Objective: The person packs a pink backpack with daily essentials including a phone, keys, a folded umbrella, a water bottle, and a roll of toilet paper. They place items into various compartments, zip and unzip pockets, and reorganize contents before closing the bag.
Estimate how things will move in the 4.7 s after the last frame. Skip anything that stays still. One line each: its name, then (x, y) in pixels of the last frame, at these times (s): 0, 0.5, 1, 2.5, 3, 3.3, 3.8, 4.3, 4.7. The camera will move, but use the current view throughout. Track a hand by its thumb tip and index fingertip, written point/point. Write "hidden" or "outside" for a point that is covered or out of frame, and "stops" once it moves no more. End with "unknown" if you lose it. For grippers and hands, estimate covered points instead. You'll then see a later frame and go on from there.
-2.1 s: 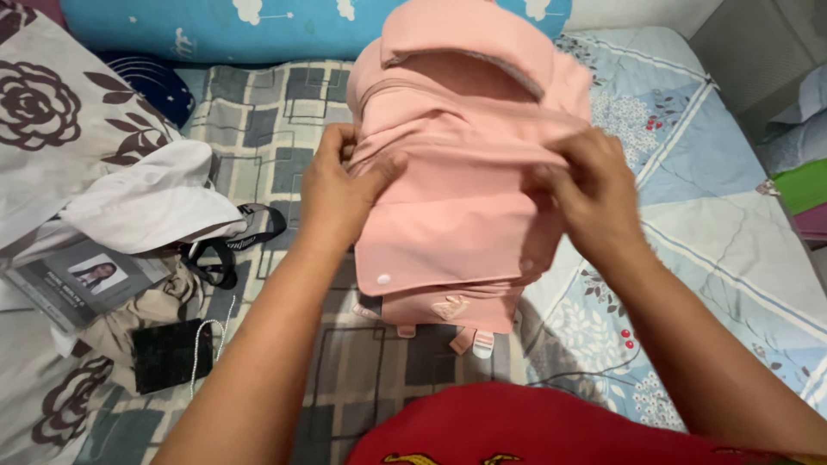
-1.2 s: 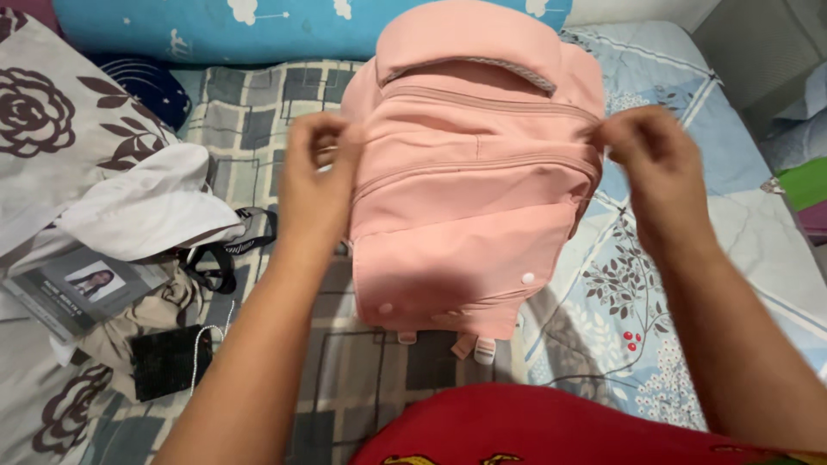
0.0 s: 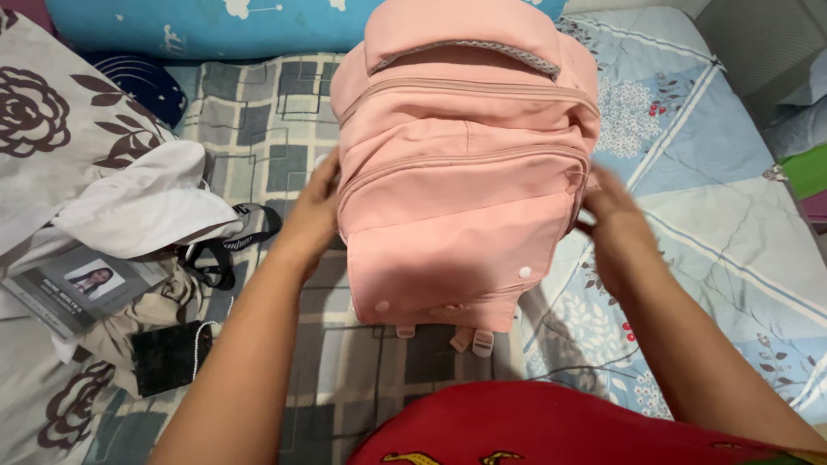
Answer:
pink backpack: (463, 161) (463, 161) (463, 161) (442, 162) (449, 160) (441, 158) (463, 168) (451, 163) (455, 153)
left hand: (356, 175)/(347, 143) (333, 182)/(356, 194) (295, 227)/(326, 233) (382, 159)/(403, 141) (392, 228)/(384, 192) (358, 201)/(286, 125) (360, 270)/(366, 260) (448, 261)/(421, 187) (418, 237)/(376, 177)
right hand: (589, 186)/(575, 164) (572, 195)/(550, 182) (570, 207)/(574, 210) (495, 215)/(494, 201) (482, 215)/(483, 207) (548, 126)/(587, 70) (577, 269)/(568, 248) (464, 256)/(483, 190) (499, 233)/(529, 172)

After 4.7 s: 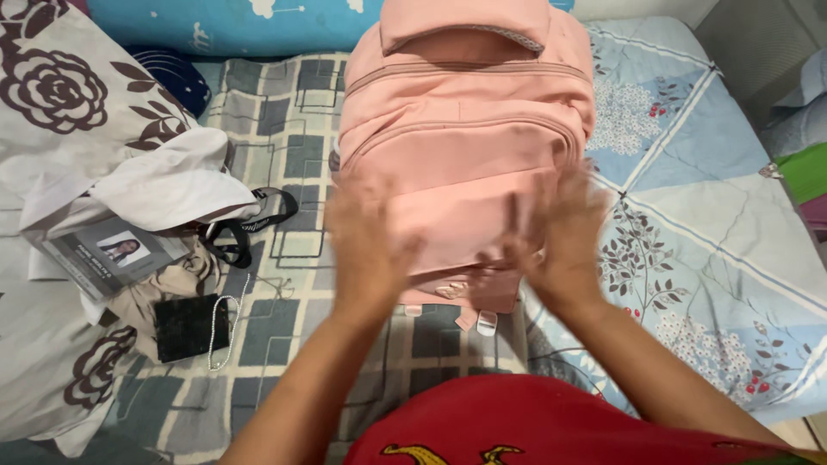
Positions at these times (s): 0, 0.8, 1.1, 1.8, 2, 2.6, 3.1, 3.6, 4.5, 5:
folded black and green umbrella: (418, 215) (418, 215) (418, 215) (418, 215) (415, 221) (456, 175) (584, 158) (621, 237) (741, 251) (716, 246)
left hand: (426, 236)/(388, 176) (361, 200)/(345, 195) (409, 266)/(408, 275) (376, 117)/(411, 120) (380, 128)/(401, 121) (399, 145)/(408, 122) (485, 180)/(483, 147) (534, 203)/(523, 162) (421, 217)/(416, 183) (368, 198)/(338, 173)
right hand: (506, 236)/(536, 175) (537, 214)/(572, 176) (537, 246)/(524, 250) (496, 162)/(481, 175) (440, 225)/(427, 200) (453, 212)/(463, 140) (758, 114)/(705, 142) (706, 309)/(696, 292) (773, 253)/(785, 249) (546, 109)/(537, 110)

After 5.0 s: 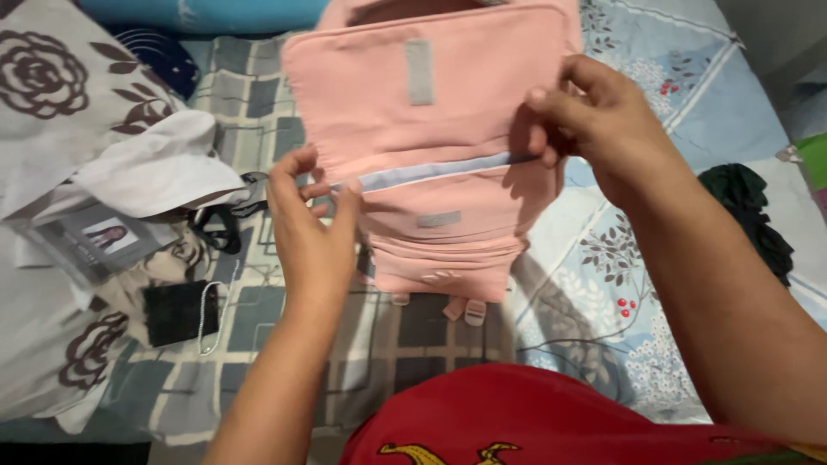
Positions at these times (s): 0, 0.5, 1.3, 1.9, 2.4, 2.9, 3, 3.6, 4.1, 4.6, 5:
pink backpack: (439, 145) (458, 149) (459, 148) (443, 148) (446, 146) (453, 152) (453, 152) (461, 156) (452, 153) (457, 157) (449, 155)
left hand: (350, 186)/(318, 159) (360, 209)/(378, 218) (329, 225)/(318, 203) (413, 207)/(389, 128) (377, 205)/(336, 138) (355, 209)/(351, 204) (358, 220)/(355, 215) (400, 288)/(398, 285) (388, 217)/(403, 222) (418, 231)/(422, 230) (416, 227)/(424, 225)
right hand: (541, 85)/(532, 86) (570, 245)/(559, 241) (593, 244)/(577, 241) (513, 174)/(522, 197) (515, 224)/(518, 223) (499, 222)/(495, 212) (494, 243)/(492, 238) (500, 290)/(501, 289) (547, 209)/(519, 211) (485, 306)/(467, 293) (460, 274)/(471, 272)

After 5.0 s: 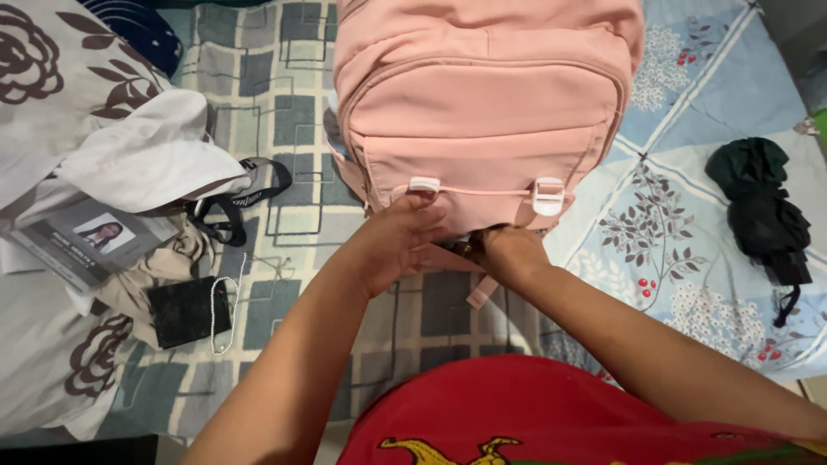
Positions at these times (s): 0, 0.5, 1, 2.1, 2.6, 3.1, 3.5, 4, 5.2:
gold wristwatch: (468, 247) (524, 237) (611, 221) (750, 282) (757, 292) stops
bunch of keys with black fob: hidden hidden hidden hidden hidden hidden (479, 248) (468, 222) (442, 236)
left hand: (438, 205)/(443, 201) (434, 202)/(441, 202) (435, 197)/(443, 198) (421, 191)/(426, 195) (426, 190)/(428, 191) (434, 203)/(439, 207) (436, 197)/(440, 195) (437, 164)/(491, 203) (452, 199)/(457, 203)
right hand: (475, 251)/(485, 249) (476, 256)/(467, 248) (631, 220)/(601, 216) (734, 259)/(748, 243) (475, 249)/(464, 247) (459, 262)/(456, 258) (493, 253)/(484, 247) (489, 195)/(474, 186) (497, 250)/(483, 238)

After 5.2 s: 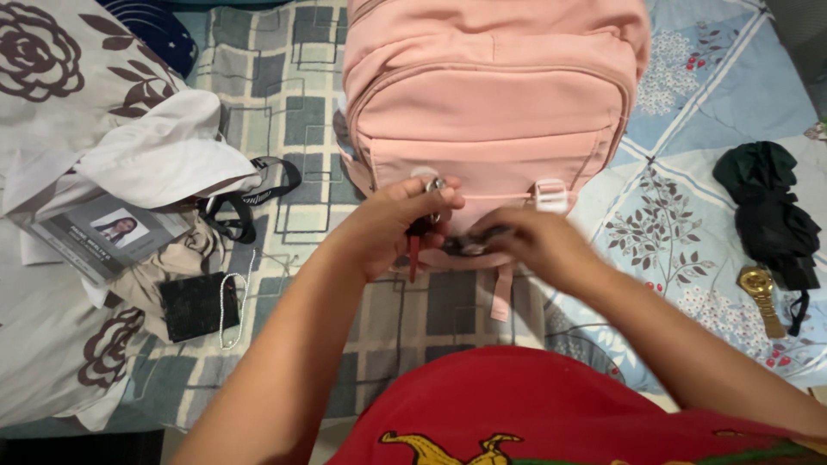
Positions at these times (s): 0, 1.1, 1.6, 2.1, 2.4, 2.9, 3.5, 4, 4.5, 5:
pink backpack: (488, 127) (488, 127) (488, 127) (456, 129) (452, 134) (472, 137) (472, 144) (476, 141) (480, 137) (479, 119)
bunch of keys with black fob: (437, 230) (668, 240) (728, 265) (734, 276) (744, 295) stops
left hand: (448, 194)/(455, 199) (551, 166)/(551, 167) (518, 196)/(535, 197) (406, 224)/(408, 237) (362, 192)/(387, 213) (406, 275)/(410, 260) (402, 280)/(406, 281) (397, 236)/(433, 233) (374, 235)/(398, 244) (375, 170)/(401, 182)
right hand: (495, 246)/(482, 235) (659, 204)/(645, 212) (704, 273)/(743, 257) (647, 226)/(646, 221) (542, 189)/(514, 211) (542, 280)/(546, 257) (533, 272)/(526, 285) (527, 240)/(491, 249) (557, 240)/(537, 259) (591, 199)/(561, 206)

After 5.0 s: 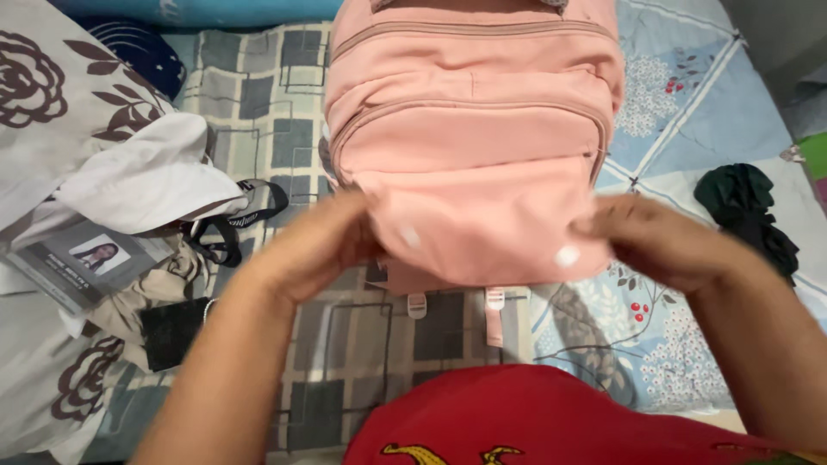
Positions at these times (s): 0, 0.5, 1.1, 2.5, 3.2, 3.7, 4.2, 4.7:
left hand: (375, 190)/(399, 200) (425, 113)/(443, 89) (428, 131)/(444, 86) (358, 194)/(330, 175) (376, 207)/(381, 191) (360, 220)/(368, 219) (335, 187)/(345, 200) (319, 125)/(323, 136)
right hand: (580, 218)/(552, 224) (526, 146)/(507, 132) (517, 269)/(506, 263) (549, 223)/(567, 211) (535, 198)/(549, 187) (641, 197)/(648, 179) (611, 198)/(603, 187) (569, 154)/(580, 131)

